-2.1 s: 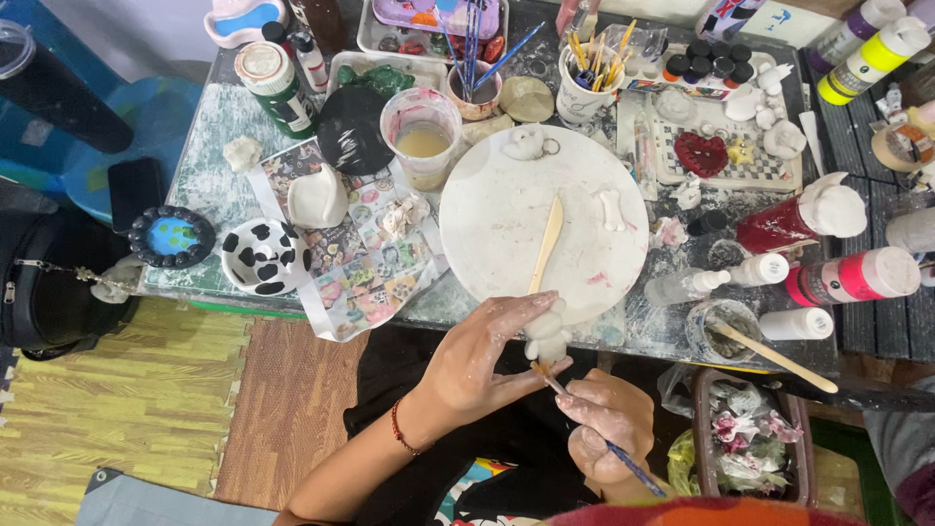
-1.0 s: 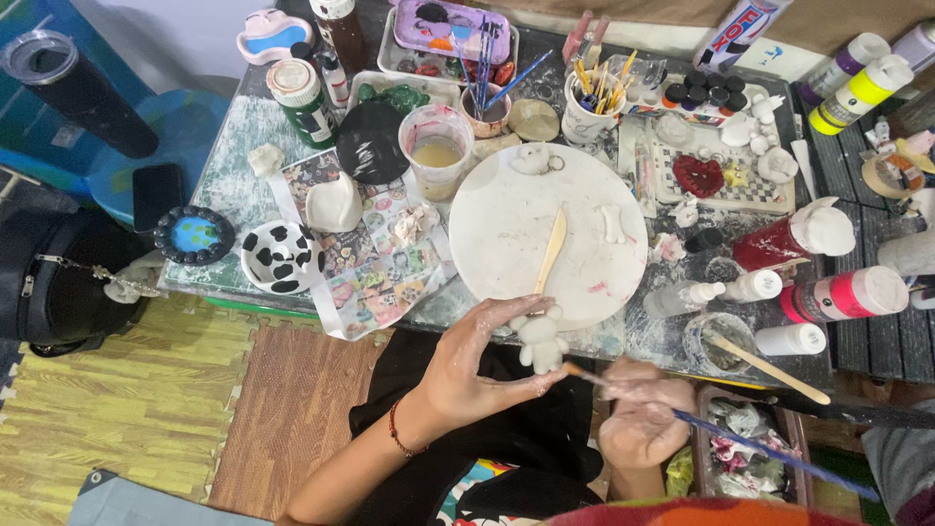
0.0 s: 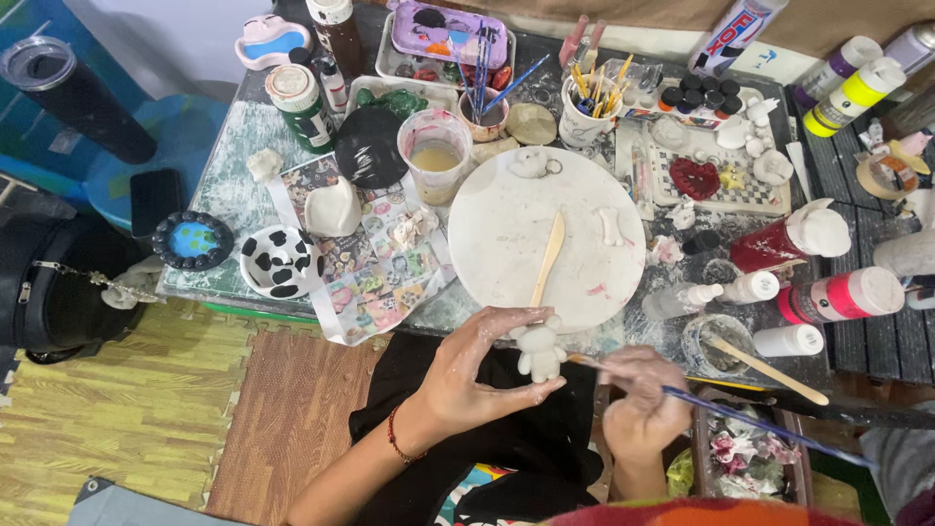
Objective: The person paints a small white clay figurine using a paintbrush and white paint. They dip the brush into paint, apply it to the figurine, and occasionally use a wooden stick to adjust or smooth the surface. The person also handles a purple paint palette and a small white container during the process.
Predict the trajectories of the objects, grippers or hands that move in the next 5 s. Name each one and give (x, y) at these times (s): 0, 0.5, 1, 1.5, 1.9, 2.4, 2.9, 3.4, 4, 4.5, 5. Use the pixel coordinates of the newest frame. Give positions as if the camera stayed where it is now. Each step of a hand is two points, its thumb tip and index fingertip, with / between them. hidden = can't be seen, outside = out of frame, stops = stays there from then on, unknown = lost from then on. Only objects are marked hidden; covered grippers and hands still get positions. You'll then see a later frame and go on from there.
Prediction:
small white clay bear figurine: (539, 352) (541, 349) (544, 348) (547, 350) (546, 347) (548, 348) (546, 356) (551, 364) (556, 369) (556, 362) (548, 358)
blue-handled paintbrush: (709, 406) (592, 444) (627, 427) (648, 425) (631, 434) (644, 432) (694, 444) (687, 451) (675, 449) (639, 443) (690, 442)
left hand: (555, 390)/(535, 316) (557, 371)/(543, 316) (555, 372)/(542, 315) (559, 375)/(546, 317) (558, 374)/(549, 315) (560, 380)/(548, 317) (558, 402)/(540, 317) (553, 413)/(553, 318) (561, 412)/(561, 337) (559, 399)/(565, 334) (556, 388)/(557, 323)
right hand: (638, 388)/(623, 378) (572, 434)/(568, 404) (598, 416)/(609, 404) (621, 407)/(611, 385) (608, 416)/(592, 390) (602, 417)/(596, 392) (636, 434)/(630, 408) (641, 452)/(638, 421) (629, 452)/(619, 417) (614, 427)/(609, 403) (635, 417)/(613, 392)

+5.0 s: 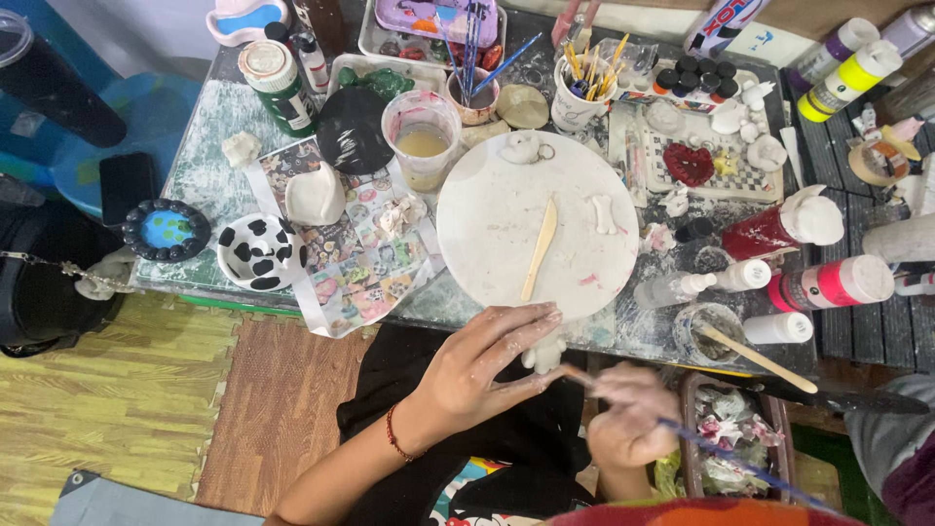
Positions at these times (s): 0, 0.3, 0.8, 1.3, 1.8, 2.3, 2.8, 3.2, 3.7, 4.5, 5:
small white clay bear figurine: (545, 352) (548, 355) (546, 356) (546, 359) (553, 358) (563, 374) (542, 350) (545, 351) (539, 348) (544, 352) (542, 340)
blue-handled paintbrush: (687, 434) (701, 424) (703, 441) (680, 440) (603, 419) (629, 410) (669, 412) (634, 431) (652, 438) (664, 427) (612, 424)
left hand: (553, 382)/(555, 317) (555, 385)/(559, 321) (551, 390)/(556, 326) (554, 395)/(552, 322) (555, 397)/(566, 318) (548, 418)/(565, 349) (535, 360)/(545, 324) (529, 350)/(542, 320) (526, 348)/(540, 321) (533, 373)/(550, 327) (530, 361)/(547, 319)
right hand: (631, 409)/(609, 384) (636, 397)/(623, 376) (645, 415)/(624, 394) (659, 395)/(643, 373) (543, 382)/(592, 386) (545, 383)/(610, 393) (661, 439)/(646, 378) (629, 418)/(618, 397) (632, 416)/(608, 395) (650, 406)/(628, 387) (587, 404)/(590, 389)

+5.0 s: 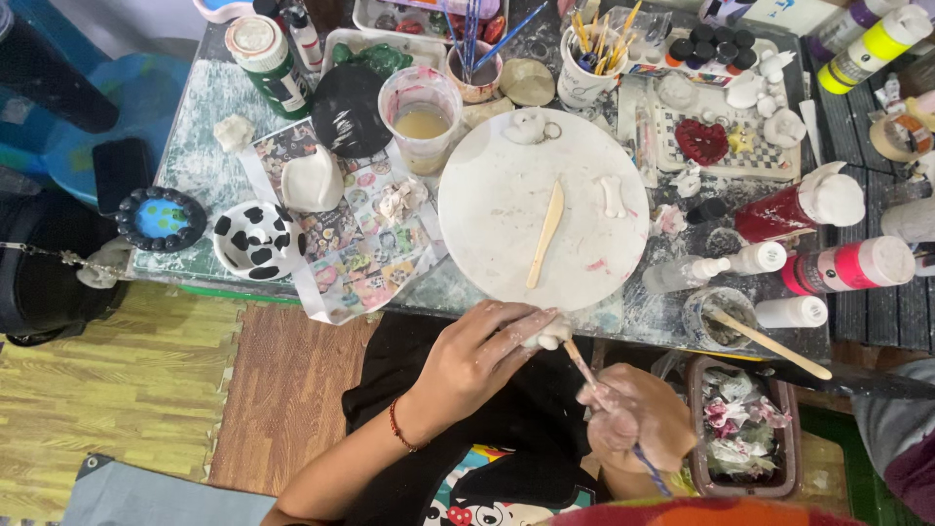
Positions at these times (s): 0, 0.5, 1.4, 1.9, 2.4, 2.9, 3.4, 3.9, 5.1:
small white clay bear figurine: (545, 333) (533, 323) (520, 324) (521, 322) (526, 342) (535, 352) (540, 348) (522, 330) (517, 327)
blue-handled paintbrush: (617, 418) (633, 418) (634, 404) (640, 402) (675, 417) (634, 414) (634, 425) (669, 406) (625, 410)
left hand: (532, 355)/(549, 313) (527, 345)/(540, 304) (532, 348)/(531, 310) (526, 342)/(525, 303) (528, 363)/(533, 322) (525, 367)/(541, 335) (527, 362)/(545, 331) (528, 357)/(531, 322) (523, 341)/(522, 327)
right hand: (591, 398)/(594, 382) (616, 381)/(603, 367) (609, 367)/(599, 355) (607, 355)/(598, 337) (644, 359)/(618, 359) (553, 377)/(605, 370) (561, 368)/(615, 372) (612, 343)/(602, 339) (602, 390)/(596, 365)

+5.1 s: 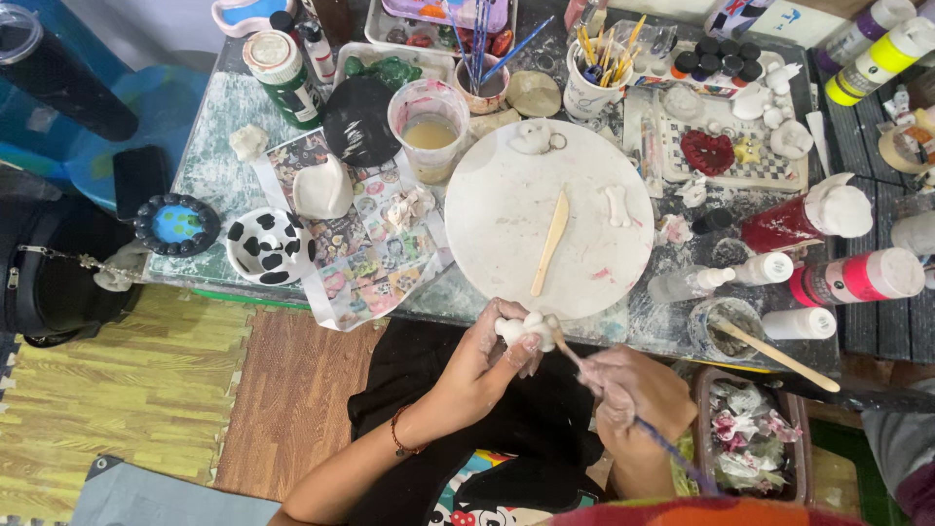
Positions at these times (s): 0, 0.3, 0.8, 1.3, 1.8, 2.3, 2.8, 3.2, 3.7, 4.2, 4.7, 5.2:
small white clay bear figurine: (526, 330) (528, 331) (526, 329) (521, 321) (452, 254) (397, 221) (424, 247) (456, 280) (480, 307) (492, 306) (501, 302) (499, 298)
blue-handled paintbrush: (633, 413) (650, 423) (679, 418) (601, 414) (621, 284) (482, 56) (483, 61) (546, 320) (541, 400) (537, 400) (546, 386) (578, 392)
left hand: (531, 344)/(530, 330) (534, 345)/(531, 330) (538, 347)/(528, 318) (518, 333)/(528, 318) (451, 273)/(453, 244) (418, 248)/(402, 231) (422, 257)/(420, 241) (448, 293)/(448, 255) (465, 318)/(487, 275) (472, 315)/(498, 278) (470, 305)/(505, 279) (474, 308)/(499, 273)
right hand: (610, 394)/(604, 368) (629, 408)/(608, 375) (651, 395)/(617, 365) (588, 398)/(566, 365) (597, 253)/(594, 271) (439, 108)/(450, 88) (454, 90)/(466, 89) (563, 304)/(562, 295) (541, 384)/(549, 376) (532, 378)/(536, 367) (532, 373)/(532, 369) (555, 374)/(560, 371)

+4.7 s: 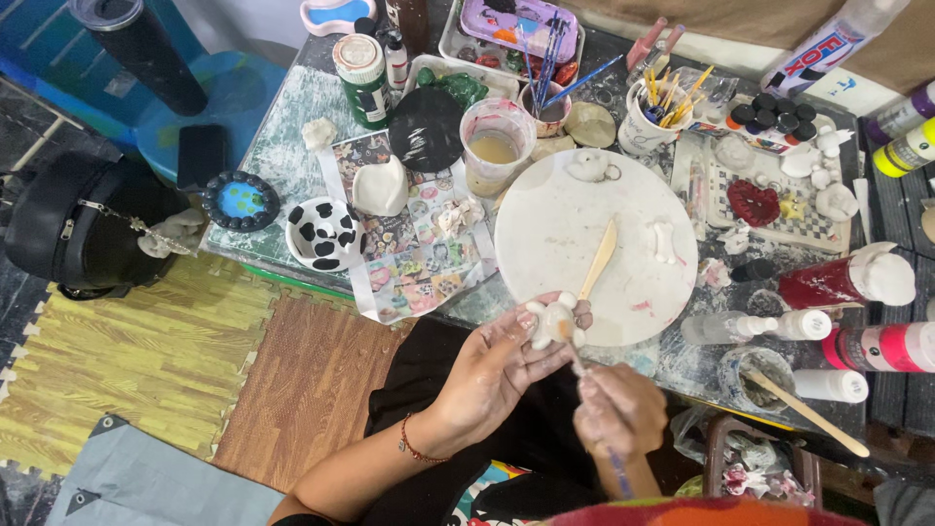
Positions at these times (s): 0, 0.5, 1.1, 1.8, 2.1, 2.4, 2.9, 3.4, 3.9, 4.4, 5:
small white clay bear figurine: (555, 321) (553, 318) (559, 324) (561, 333) (557, 340) (557, 358) (551, 343) (526, 325) (565, 353) (585, 379) (575, 351)
blue-handled paintbrush: (596, 409) (619, 418) (724, 409) (622, 429) (621, 433) (640, 435) (692, 394) (557, 232) (558, 247) stops
left hand: (525, 320)/(560, 300) (530, 324)/(554, 294) (541, 338)/(565, 299) (546, 345)/(565, 305) (552, 356)/(559, 304) (558, 375)/(557, 317) (546, 360)/(549, 302) (514, 322)/(534, 292) (527, 334)/(561, 312) (562, 381)/(575, 342) (553, 367)/(549, 343)
right hand: (575, 395)/(577, 392) (592, 400)/(598, 398) (690, 387)/(666, 376) (618, 419)/(625, 410) (639, 429)/(619, 399) (636, 425)/(629, 408) (671, 368)/(659, 365) (571, 247)/(586, 243) (548, 380)/(564, 322) (581, 406)/(584, 345) (588, 373)/(595, 335)

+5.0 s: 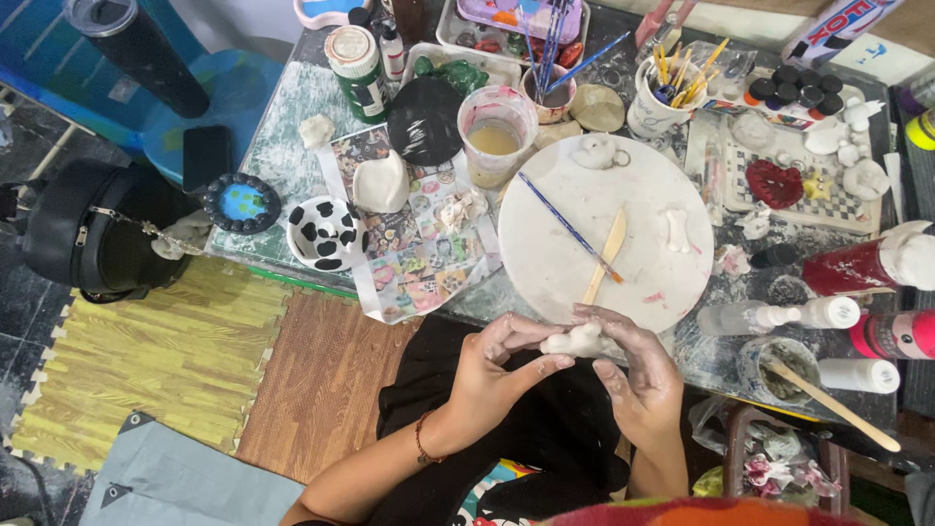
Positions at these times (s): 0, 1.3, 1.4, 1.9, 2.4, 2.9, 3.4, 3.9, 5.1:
small white clay bear figurine: (581, 343) (530, 278) (521, 273) (530, 273) (536, 254) (565, 254) (565, 233) (574, 240) (549, 224)
left hand: (559, 361)/(555, 335) (523, 294)/(528, 263) (515, 287)/(519, 252) (516, 284)/(511, 235) (525, 267)/(526, 223) (555, 257)/(552, 208) (566, 257)/(548, 185) (585, 258)/(584, 199) (392, 39)/(387, 3)
right hand: (595, 366)/(602, 327) (557, 240)/(573, 224) (552, 237)/(569, 222) (560, 247)/(549, 243) (533, 279)/(540, 224) (550, 289)/(578, 226) (585, 273)/(606, 249) (660, 276)/(667, 271) outside

